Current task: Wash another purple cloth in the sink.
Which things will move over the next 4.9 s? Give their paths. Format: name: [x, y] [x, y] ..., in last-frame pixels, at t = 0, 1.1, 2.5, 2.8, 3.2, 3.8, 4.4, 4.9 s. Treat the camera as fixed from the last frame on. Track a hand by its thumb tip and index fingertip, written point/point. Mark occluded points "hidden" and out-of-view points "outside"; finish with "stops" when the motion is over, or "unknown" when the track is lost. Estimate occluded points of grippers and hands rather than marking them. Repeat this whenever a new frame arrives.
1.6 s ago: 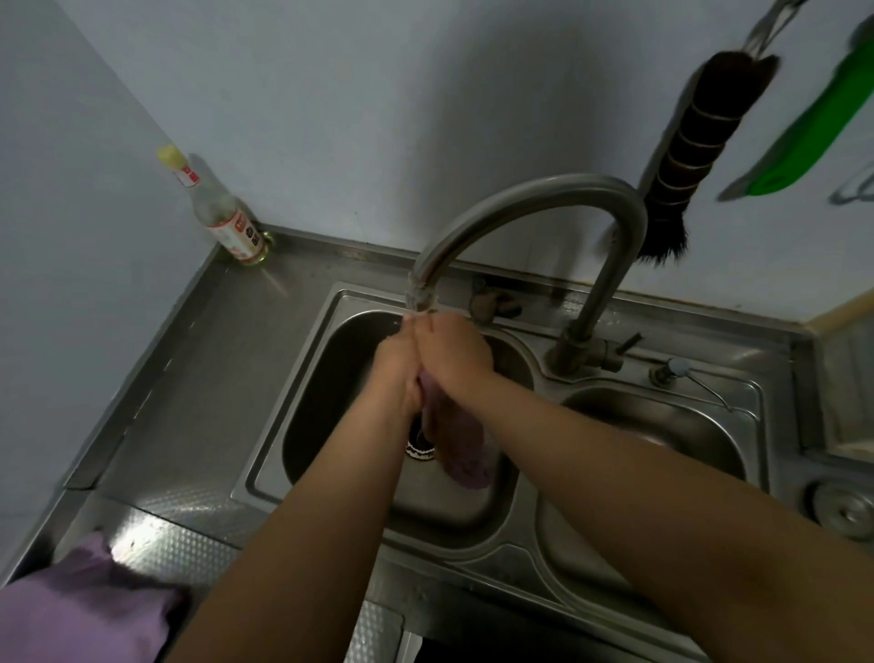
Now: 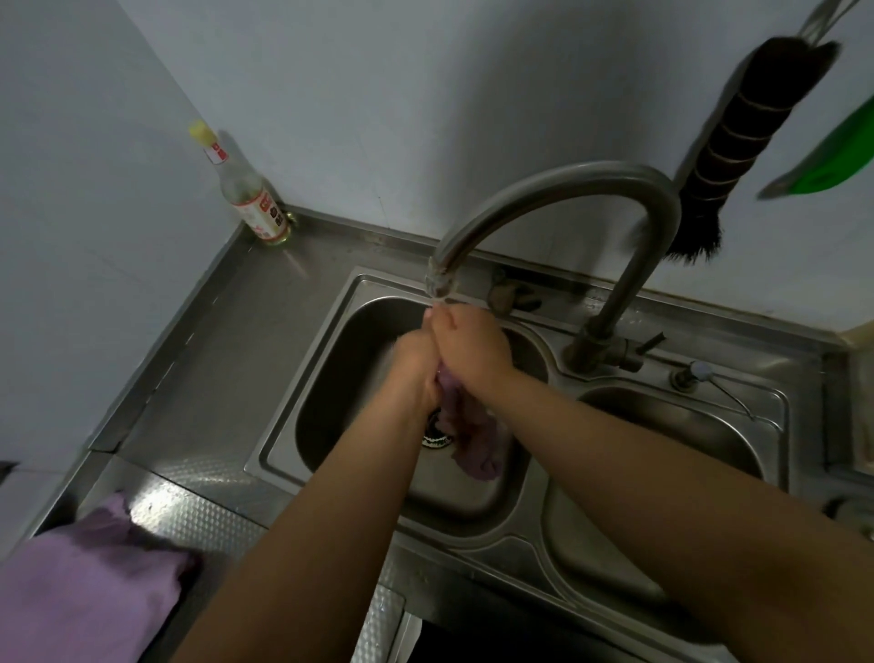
small purple cloth: [468, 424] [460, 384] [453, 411] [450, 418] [456, 374] [444, 351] [462, 422] [422, 363]
left hand: [432, 317]/[456, 338] [438, 301]/[475, 321] [423, 303]/[438, 313] [420, 304]/[433, 310] [447, 305]/[475, 313] [411, 315]/[431, 315] [415, 296]/[445, 309] [417, 300]/[418, 316]
right hand: [439, 300]/[433, 331] [449, 289]/[452, 321] [429, 291]/[424, 318] [426, 296]/[419, 326] [444, 287]/[442, 316] [452, 297]/[453, 306] [415, 290]/[417, 325] [439, 381]/[451, 364]

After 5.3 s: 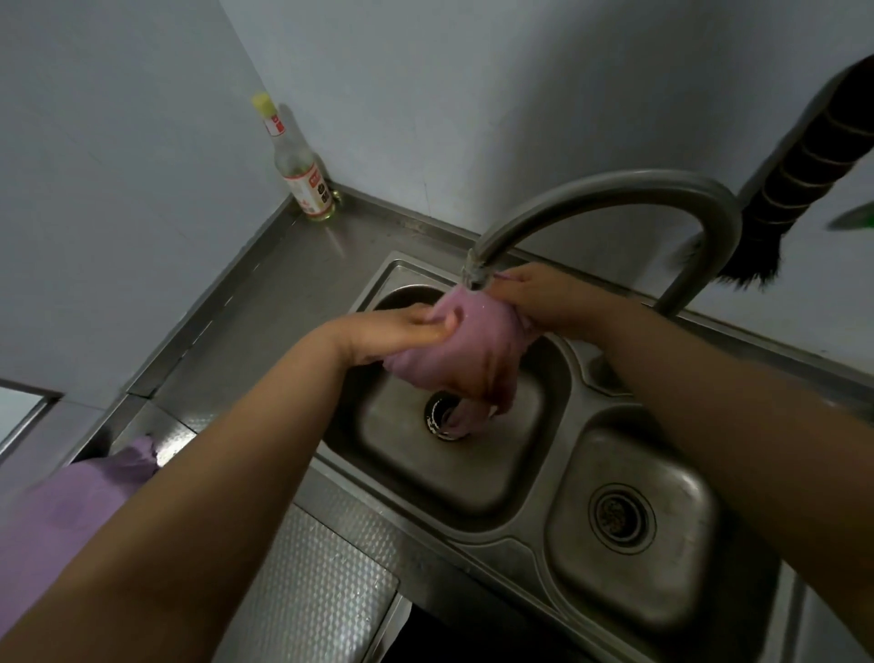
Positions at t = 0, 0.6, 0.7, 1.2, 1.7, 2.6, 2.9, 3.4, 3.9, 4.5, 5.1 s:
small purple cloth: [468, 350] [483, 370] [463, 401] [486, 388] [467, 347] [472, 356] [455, 340] [445, 350] [486, 349] [465, 307] [485, 372]
left hand: [469, 319]/[475, 323] [475, 302]/[503, 328] [448, 300]/[475, 319] [463, 300]/[483, 307] [419, 299]/[455, 311] [455, 303]/[492, 321] [441, 273]/[460, 293] [374, 294]/[358, 298] [458, 297]/[490, 341] [420, 323]/[431, 330] [469, 312]/[486, 335]
right hand: [474, 283]/[477, 310] [475, 276]/[469, 306] [453, 289]/[447, 323] [462, 281]/[455, 307] [474, 287]/[466, 309] [481, 275]/[465, 297] [472, 311]/[433, 330] [478, 324]/[487, 367] [477, 307]/[468, 318] [509, 276]/[497, 286] [478, 301]/[466, 323]

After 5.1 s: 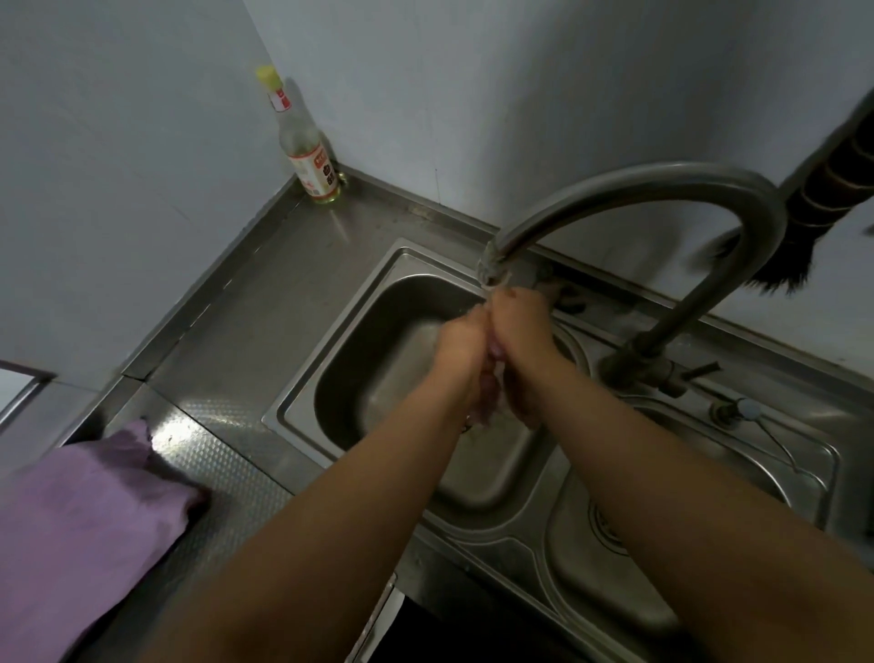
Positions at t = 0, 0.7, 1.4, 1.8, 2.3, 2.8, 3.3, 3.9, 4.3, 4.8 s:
small purple cloth: [494, 369] [463, 337] [515, 404] [467, 381] [452, 324] [446, 324] [463, 300] [468, 339] [479, 345] [467, 333]
left hand: [480, 306]/[496, 331] [455, 320]/[465, 321] [469, 286]/[495, 305] [459, 302]/[482, 314] [438, 319]/[445, 329] [410, 300]/[415, 287] [446, 269]/[440, 281] [456, 295]/[460, 293] [468, 289]/[472, 287] [464, 354]/[461, 358]
right hand: [489, 295]/[476, 318] [465, 304]/[471, 326] [492, 290]/[479, 310] [472, 299]/[464, 331] [480, 295]/[463, 326] [496, 312]/[486, 318] [473, 352]/[471, 341] [465, 285]/[460, 314] [476, 277]/[473, 301] [485, 276]/[484, 298]

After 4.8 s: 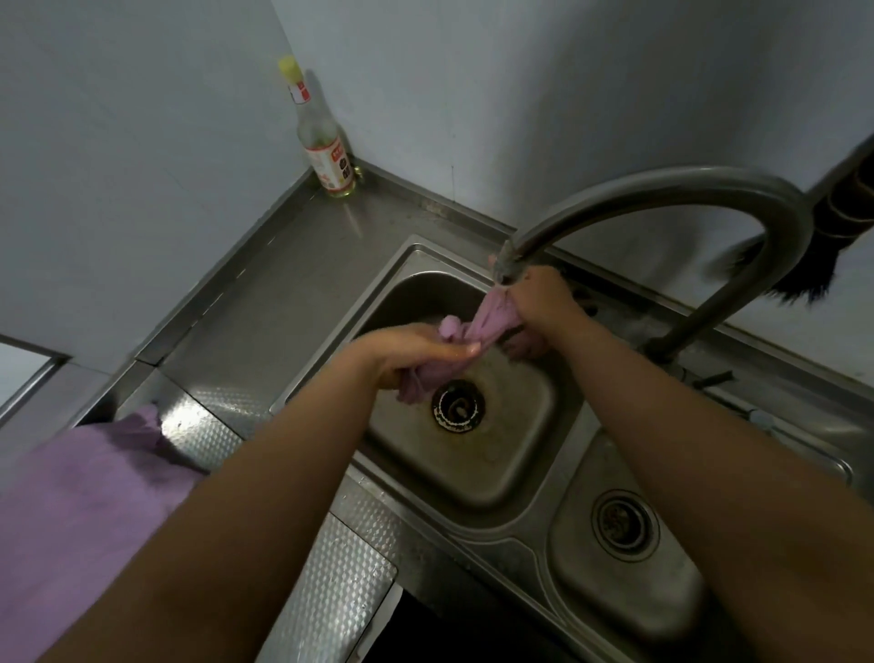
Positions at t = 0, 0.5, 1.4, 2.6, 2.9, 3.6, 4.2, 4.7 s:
small purple cloth: [478, 332] [455, 299] [471, 317] [454, 304] [486, 348] [479, 326] [448, 321] [486, 324]
left hand: [475, 353]/[471, 357] [419, 274]/[429, 275] [487, 316]/[501, 332] unknown
right hand: [498, 275]/[496, 298] [489, 355]/[495, 349] [494, 287]/[496, 291] [446, 302]/[436, 270] [483, 262]/[468, 282] [514, 272]/[504, 275] [483, 339]/[470, 350] [534, 271]/[514, 283]

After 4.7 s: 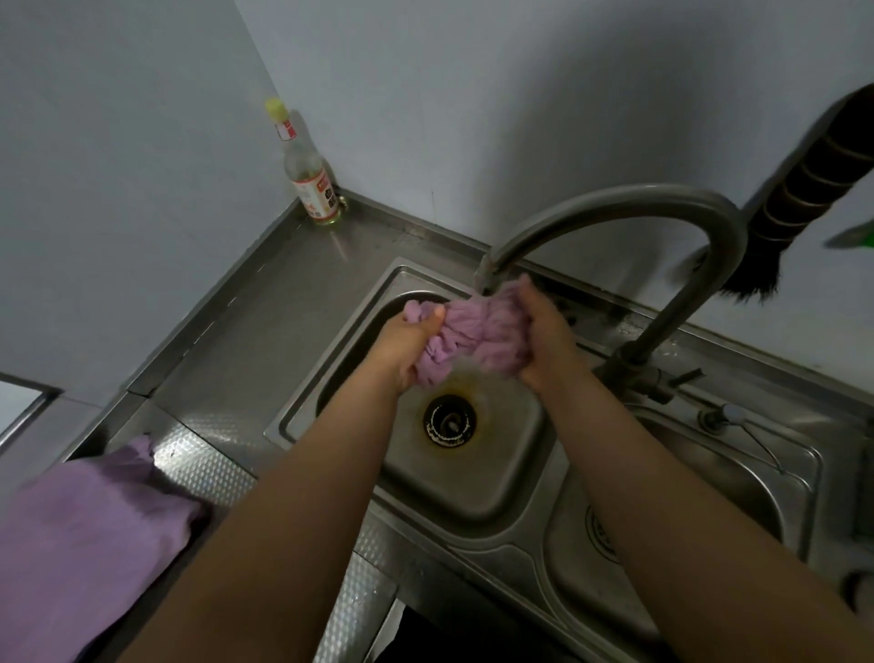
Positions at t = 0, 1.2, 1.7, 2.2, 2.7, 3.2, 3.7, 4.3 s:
small purple cloth: [471, 335] [468, 355] [452, 330] [469, 380] [464, 365] [467, 330] [447, 367] [446, 356]
left hand: [447, 312]/[451, 321] [466, 296]/[493, 330] [411, 316]/[411, 332] [449, 323]/[461, 337] [452, 327]/[474, 336] [427, 338]/[437, 357] [425, 312]/[438, 345] [430, 316]/[486, 364]
right hand: [512, 284]/[495, 295] [485, 318]/[476, 326] [501, 297]/[495, 302] [445, 286]/[431, 309] [487, 278]/[479, 295] [540, 245]/[520, 257] [486, 338]/[483, 327] [429, 374]/[439, 341]

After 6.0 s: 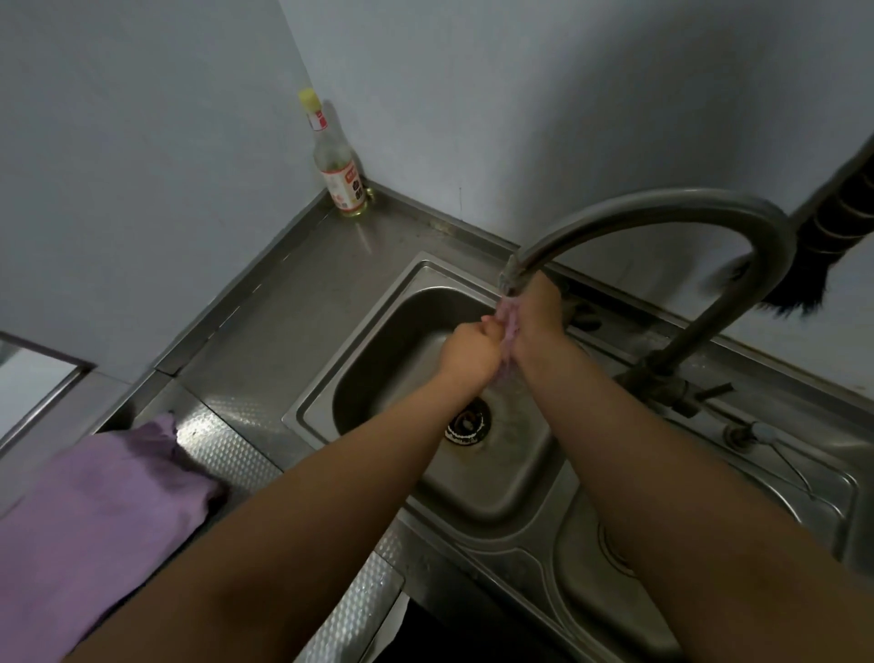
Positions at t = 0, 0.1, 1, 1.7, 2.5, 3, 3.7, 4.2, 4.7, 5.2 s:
small purple cloth: [507, 328] [517, 334] [506, 323] [507, 329] [601, 411] [516, 399] [442, 385] [403, 380] [389, 404] [365, 346]
faucet lever handle: [712, 392] [712, 392] [712, 392] [712, 392] [727, 398] [723, 409] [723, 409] [723, 409] hidden hidden
left hand: [490, 316]/[504, 351] [495, 313]/[502, 355] [489, 308]/[511, 310] [489, 315]/[509, 344] [569, 395]/[563, 376] [517, 341]/[511, 329] [447, 348]/[501, 324] [294, 335]/[310, 341] [364, 441]/[433, 370] [423, 371]/[428, 371]

